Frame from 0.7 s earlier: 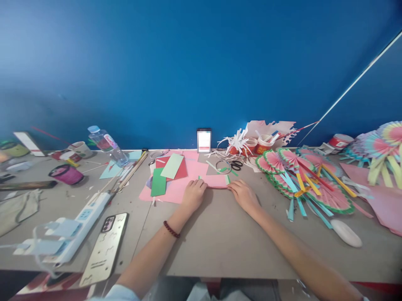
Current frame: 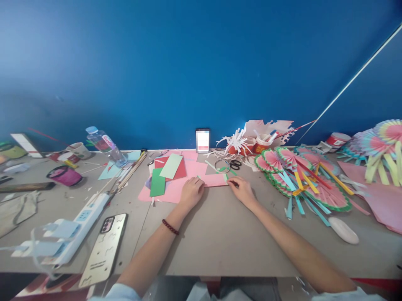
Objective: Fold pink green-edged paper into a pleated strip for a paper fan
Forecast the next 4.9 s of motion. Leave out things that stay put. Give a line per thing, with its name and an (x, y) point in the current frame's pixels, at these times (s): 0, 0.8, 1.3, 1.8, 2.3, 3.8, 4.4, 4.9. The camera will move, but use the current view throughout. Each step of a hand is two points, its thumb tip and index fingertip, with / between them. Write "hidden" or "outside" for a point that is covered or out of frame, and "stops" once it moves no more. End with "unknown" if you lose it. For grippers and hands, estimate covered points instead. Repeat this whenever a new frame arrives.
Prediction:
left hand: (202, 185)/(203, 187) (202, 185)/(204, 186) (201, 186)/(203, 190) (201, 186)/(203, 190) (201, 187)/(202, 190) (213, 201)/(210, 187) (211, 198)/(211, 185) (204, 185)/(205, 185)
right hand: (229, 181)/(226, 183) (228, 185)/(224, 186) (229, 187)/(226, 189) (231, 188)/(226, 188) (230, 188)/(226, 188) (225, 198)/(220, 185) (224, 198)/(218, 186) (226, 186)/(222, 184)

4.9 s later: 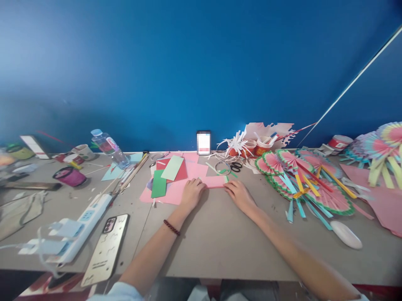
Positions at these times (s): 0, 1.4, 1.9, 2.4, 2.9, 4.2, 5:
pink green-edged pleated paper: (214, 182) (216, 184) (216, 186) (211, 181) (209, 183) (218, 198) (217, 196)
left hand: (205, 187)/(206, 187) (207, 187)/(208, 187) (204, 185)/(206, 188) (202, 182)/(195, 180) (210, 186)/(204, 184) (212, 191)/(216, 192) (207, 189)/(207, 189)
right hand: (227, 188)/(223, 186) (230, 183)/(228, 186) (231, 185)/(229, 190) (229, 189)/(226, 191) (221, 197)/(217, 199) (226, 188)/(227, 188) (228, 186)/(229, 186)

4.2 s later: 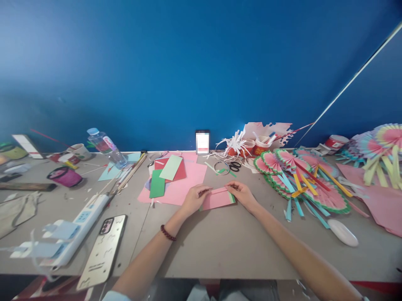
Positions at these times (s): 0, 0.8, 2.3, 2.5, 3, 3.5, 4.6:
pink green-edged pleated paper: (217, 197) (216, 195) (216, 191) (216, 181) (216, 186) stops
left hand: (211, 190)/(215, 191) (206, 189)/(206, 189) (204, 188)/(209, 186) (202, 186)/(206, 184) (203, 192)/(208, 192) (203, 187)/(207, 189) (205, 189)/(206, 190)

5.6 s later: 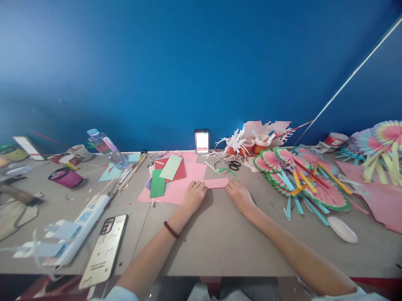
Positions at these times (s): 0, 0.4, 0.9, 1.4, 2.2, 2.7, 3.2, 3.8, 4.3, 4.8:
left hand: (204, 189)/(205, 191) (204, 195)/(206, 194) (213, 203)/(210, 188) (214, 205)/(212, 191) (204, 190)/(209, 189) (202, 188)/(203, 190) (202, 183)/(204, 184) (198, 182)/(201, 184) (202, 182)/(201, 186) (212, 186)/(208, 187)
right hand: (229, 189)/(227, 191) (231, 195)/(225, 188) (225, 199)/(222, 187) (224, 200)/(221, 188) (226, 195)/(221, 188) (227, 186)/(224, 186) stops

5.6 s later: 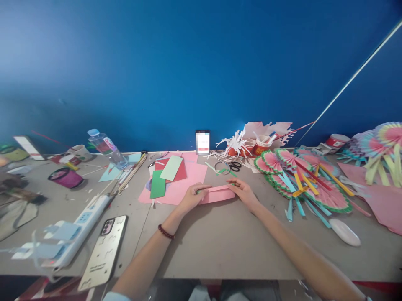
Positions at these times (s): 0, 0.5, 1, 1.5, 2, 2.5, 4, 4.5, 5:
pink green-edged pleated paper: (217, 193) (216, 192) (216, 192) (217, 183) stops

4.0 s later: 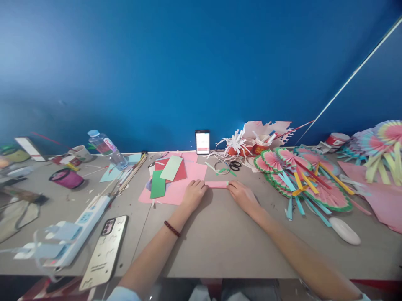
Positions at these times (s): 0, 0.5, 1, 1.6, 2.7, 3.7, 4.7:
left hand: (204, 188)/(207, 189) (204, 189)/(207, 190) (204, 189)/(207, 190) (208, 198)/(209, 194) (213, 203)/(212, 187) (203, 187)/(206, 189) (200, 182)/(204, 181)

